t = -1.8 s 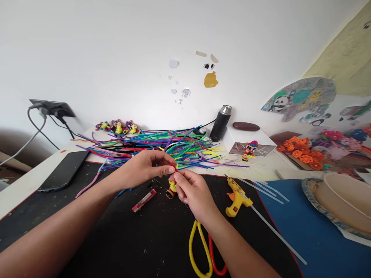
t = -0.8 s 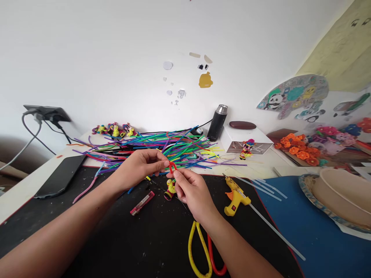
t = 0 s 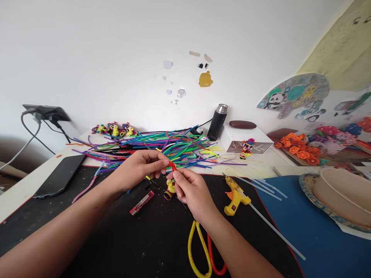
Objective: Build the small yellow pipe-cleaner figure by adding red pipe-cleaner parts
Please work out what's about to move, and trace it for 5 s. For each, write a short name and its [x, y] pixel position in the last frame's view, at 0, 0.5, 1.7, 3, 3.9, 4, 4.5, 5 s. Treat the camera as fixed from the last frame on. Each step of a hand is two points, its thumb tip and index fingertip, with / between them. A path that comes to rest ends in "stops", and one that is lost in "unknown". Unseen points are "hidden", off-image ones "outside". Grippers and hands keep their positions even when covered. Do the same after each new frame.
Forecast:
red pipe cleaner: [173, 166] [172, 168] [171, 167] [171, 167] [161, 161] [161, 161] [159, 158] [150, 143]
scissors with yellow and red handles: [202, 242] [202, 242] [202, 242] [202, 242] [201, 242] [202, 238] [199, 236] [204, 250]
left hand: [172, 162]/[168, 169] [171, 163]/[165, 175] [172, 160]/[169, 169] [172, 161]/[169, 166] [153, 143]/[153, 151] [154, 143]/[154, 151] [149, 140]/[152, 148] [134, 130]/[139, 136]
right hand: [174, 170]/[168, 179] [172, 171]/[169, 182] [171, 172]/[164, 185] [168, 174]/[161, 187] [192, 214]/[195, 210] [195, 244]/[199, 223] [204, 250]/[198, 221] [197, 232]/[195, 226]

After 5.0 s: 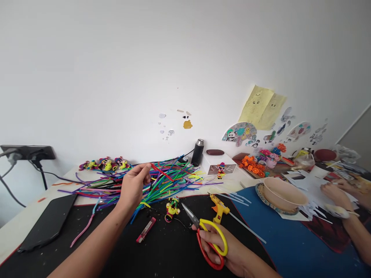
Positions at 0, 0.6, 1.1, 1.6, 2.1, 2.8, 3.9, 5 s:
red pipe cleaner: [161, 172] [150, 165] [156, 170] [159, 174] [163, 177] [164, 177] [166, 179] [167, 181]
scissors with yellow and red handles: [205, 234] [162, 213] [161, 203] [162, 200] [164, 200] [167, 201] [168, 203] [170, 204]
left hand: [152, 164]/[152, 168] [142, 161]/[143, 165] [152, 168]/[152, 171] [156, 170]/[155, 174] [159, 173]/[157, 176] [161, 176]/[160, 180] [161, 176]/[160, 182] [165, 179]/[162, 186]
right hand: [199, 228]/[196, 232] [166, 205]/[148, 207] [158, 190]/[150, 197] [159, 188]/[153, 195] [161, 188]/[156, 198] [163, 190]/[158, 199] [165, 191]/[158, 200] [167, 192]/[161, 204]

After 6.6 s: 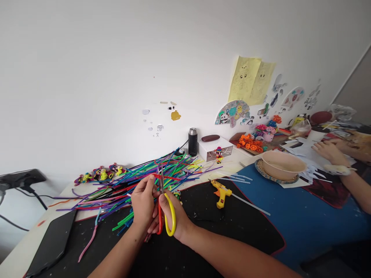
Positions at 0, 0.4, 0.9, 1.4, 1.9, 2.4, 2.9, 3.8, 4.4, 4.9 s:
red pipe cleaner: [162, 177] [162, 177] [163, 178] [163, 179] [165, 181] [161, 176] [166, 178] [168, 180] [173, 183] [173, 182]
scissors with yellow and red handles: [165, 202] [165, 203] [166, 203] [167, 203] [171, 205] [185, 196] [195, 191] [198, 199] stops
left hand: [155, 175]/[155, 179] [155, 175]/[157, 180] [158, 176]/[158, 182] [159, 178]/[160, 185] [164, 180]/[164, 183] [160, 175]/[159, 180] [164, 176]/[163, 183] [169, 178]/[167, 185] [173, 185]/[172, 183] [172, 182]/[169, 185]
right hand: [162, 194]/[156, 200] [162, 193]/[157, 200] [161, 192]/[158, 200] [162, 192]/[160, 202] [164, 192]/[164, 204] [177, 187]/[180, 197] [191, 192]/[192, 187] [168, 183]/[170, 188] [176, 185]/[176, 193] [176, 181]/[177, 188]

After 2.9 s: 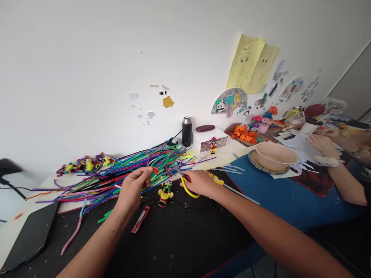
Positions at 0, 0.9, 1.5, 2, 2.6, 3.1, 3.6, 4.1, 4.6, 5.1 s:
red pipe cleaner: [155, 170] [158, 172] [163, 174] [163, 174] [165, 178] [157, 170] [161, 176] [165, 179] [167, 177] [166, 175]
scissors with yellow and red handles: [187, 182] [188, 192] stops
short bent red pipe-cleaner piece: hidden hidden hidden hidden hidden [161, 187] [163, 211] stops
left hand: [152, 168]/[152, 175] [159, 170]/[157, 177] [162, 176]/[162, 174] [161, 174]/[158, 177] [166, 182]/[165, 183] [160, 172]/[158, 175] [163, 176]/[160, 178] [167, 181]/[164, 187] [169, 185]/[167, 180] [165, 174]/[163, 181]
right hand: [182, 183]/[184, 178] [158, 175]/[160, 180] [166, 177]/[166, 185] [166, 173]/[167, 180] [166, 177]/[167, 182] [164, 182]/[166, 187] [161, 189]/[161, 194] [166, 176]/[167, 179] [169, 171]/[171, 176] [169, 171]/[171, 175]

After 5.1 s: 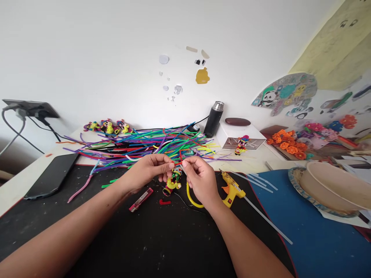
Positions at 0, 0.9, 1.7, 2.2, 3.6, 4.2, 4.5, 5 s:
red pipe cleaner: [178, 164] [174, 162] [177, 164] [174, 173] [173, 170] [176, 167] [174, 172] [176, 165]
left hand: [178, 164]/[173, 171] [170, 160]/[167, 164] [174, 164]/[171, 170] [173, 170]/[170, 175] [173, 168]/[171, 172] [177, 168]/[173, 171] [172, 172]/[172, 175] [176, 164]/[171, 167]
right hand: [183, 161]/[184, 166] [179, 164]/[180, 169] [180, 164]/[181, 170] [175, 177]/[174, 180] [176, 173]/[176, 175] [179, 168]/[179, 172] [176, 178]/[175, 181] [177, 167]/[177, 168]

